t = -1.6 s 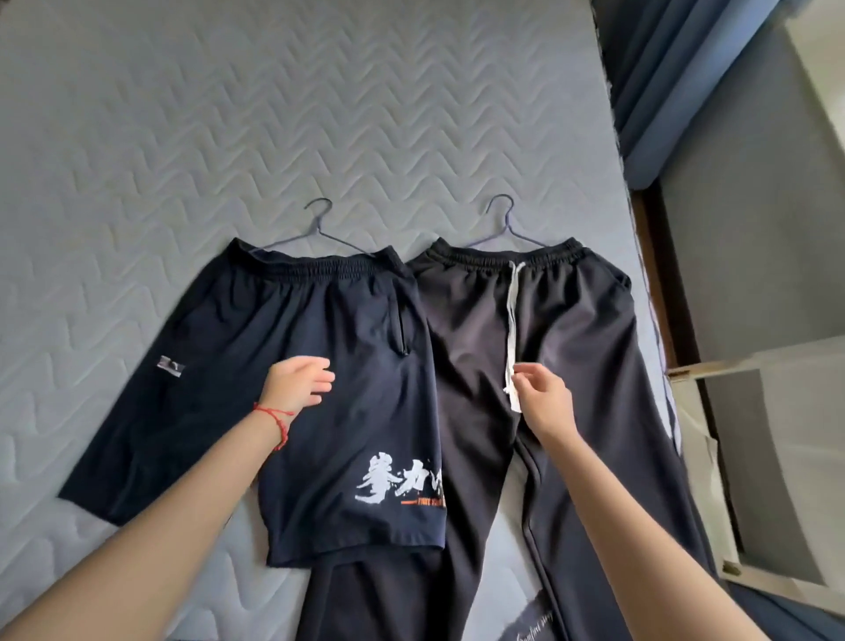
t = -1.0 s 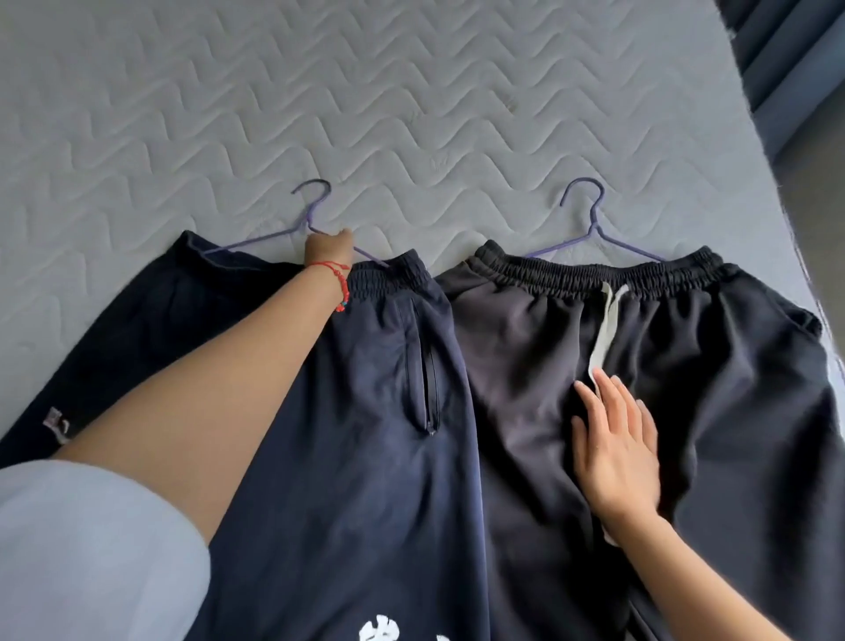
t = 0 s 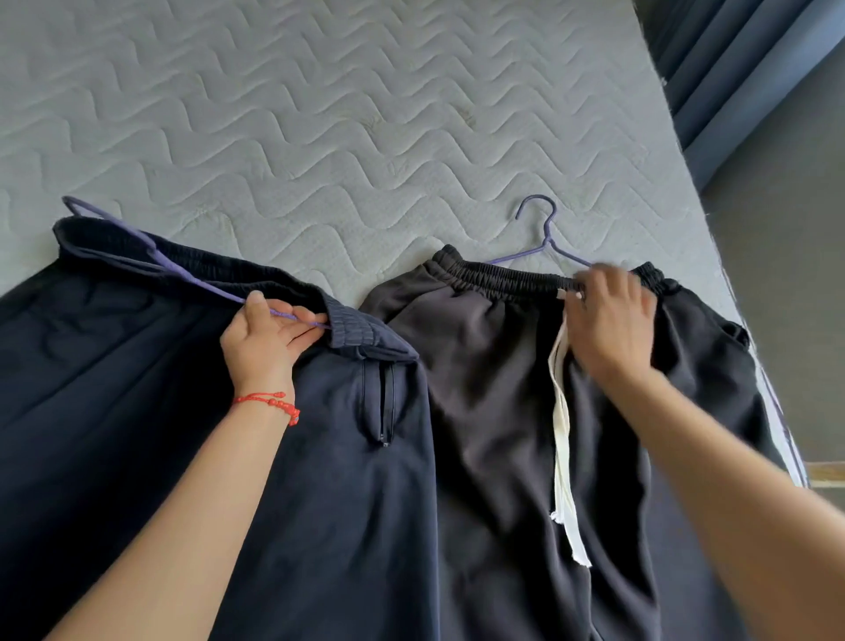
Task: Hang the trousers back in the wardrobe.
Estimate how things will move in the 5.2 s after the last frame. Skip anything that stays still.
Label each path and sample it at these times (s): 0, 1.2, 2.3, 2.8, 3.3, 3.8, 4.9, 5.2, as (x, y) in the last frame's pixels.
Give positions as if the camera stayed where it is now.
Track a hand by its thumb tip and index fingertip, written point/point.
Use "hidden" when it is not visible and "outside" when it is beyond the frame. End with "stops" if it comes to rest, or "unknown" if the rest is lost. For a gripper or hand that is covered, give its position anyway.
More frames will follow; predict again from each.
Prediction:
navy shorts on purple hanger: (211, 463) outside hidden hidden hidden hidden hidden hidden
black drawstring trousers on purple hanger: (574, 456) (643, 512) hidden hidden hidden hidden hidden hidden
left hand: (260, 291)/(291, 309) (1, 186)/(61, 179) unknown
right hand: (574, 292)/(578, 278) (759, 165)/(740, 188) unknown

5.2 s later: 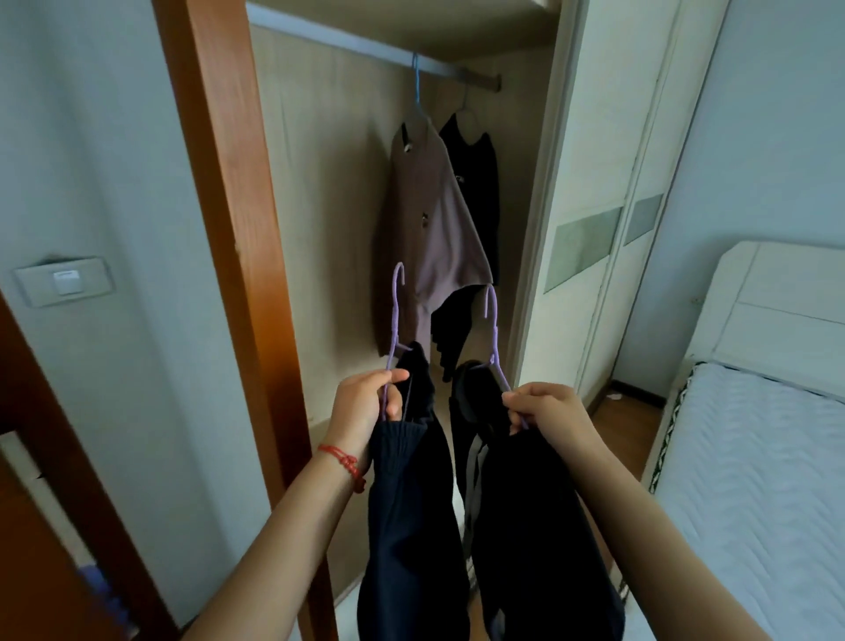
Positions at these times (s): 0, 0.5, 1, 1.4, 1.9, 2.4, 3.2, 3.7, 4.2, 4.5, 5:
navy shorts on purple hanger: (412, 529) (394, 385) (391, 303) (358, 245) (325, 183) (306, 191) (296, 202) (311, 205) (304, 202) (301, 202) (298, 206)
black drawstring trousers on purple hanger: (535, 529) (496, 390) (484, 287) (440, 220) (393, 186) (365, 195) (373, 205) stops
mauve T-shirt on blue hanger: (429, 231) (429, 231) (429, 231) (429, 231) (429, 231) (429, 231) (429, 231) (444, 205) (443, 194) (449, 193) (500, 170)
left hand: (387, 374)/(408, 381) (381, 269)/(395, 263) (353, 202)/(363, 203) (331, 139)/(340, 139) (309, 59)/(321, 67) (290, 88)/(297, 92) (279, 84)/(283, 91) (285, 90)/(292, 93) (283, 92)/(287, 91) (278, 87)/(288, 93) (279, 83)/(276, 91)
right hand: (501, 393)/(510, 415) (462, 269)/(465, 281) (431, 196)/(432, 202) (401, 125)/(408, 130) (377, 68)/(371, 71) (352, 105)/(353, 107) (374, 85)/(378, 107) (431, 131)/(432, 129) (421, 134)/(421, 130) (429, 134)/(428, 131) (370, 99)/(395, 120)

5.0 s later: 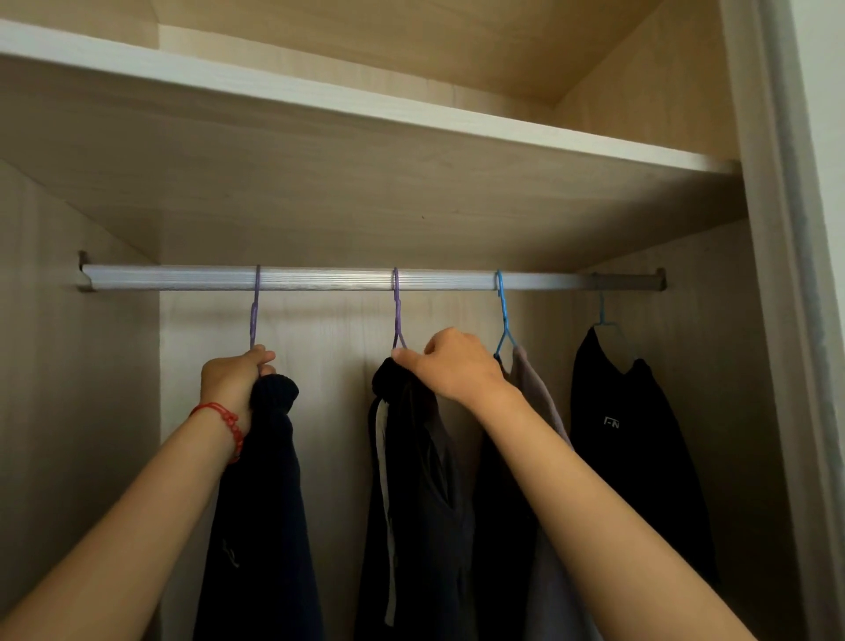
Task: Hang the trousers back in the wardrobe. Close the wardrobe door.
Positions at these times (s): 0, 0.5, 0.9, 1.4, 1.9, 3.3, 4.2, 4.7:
navy shorts on purple hanger: (260, 522) (261, 534) (280, 546) (284, 550) (280, 563) hidden hidden hidden
black drawstring trousers on purple hanger: (416, 502) (430, 512) (441, 525) (443, 566) (443, 566) (443, 566) hidden hidden
white sliding wardrobe door: (811, 278) (811, 278) (811, 278) (811, 278) (811, 278) (835, 444) hidden hidden
left hand: (268, 345)/(278, 352) (268, 350)/(272, 359) (277, 353)/(277, 353) (294, 348)/(292, 373) (307, 375)/(276, 364) outside unknown
right hand: (394, 346)/(434, 371) (445, 364)/(458, 372) (450, 374)/(472, 393) (493, 366)/(494, 370) (765, 391)/(820, 338) (491, 509)/(598, 457) outside outside

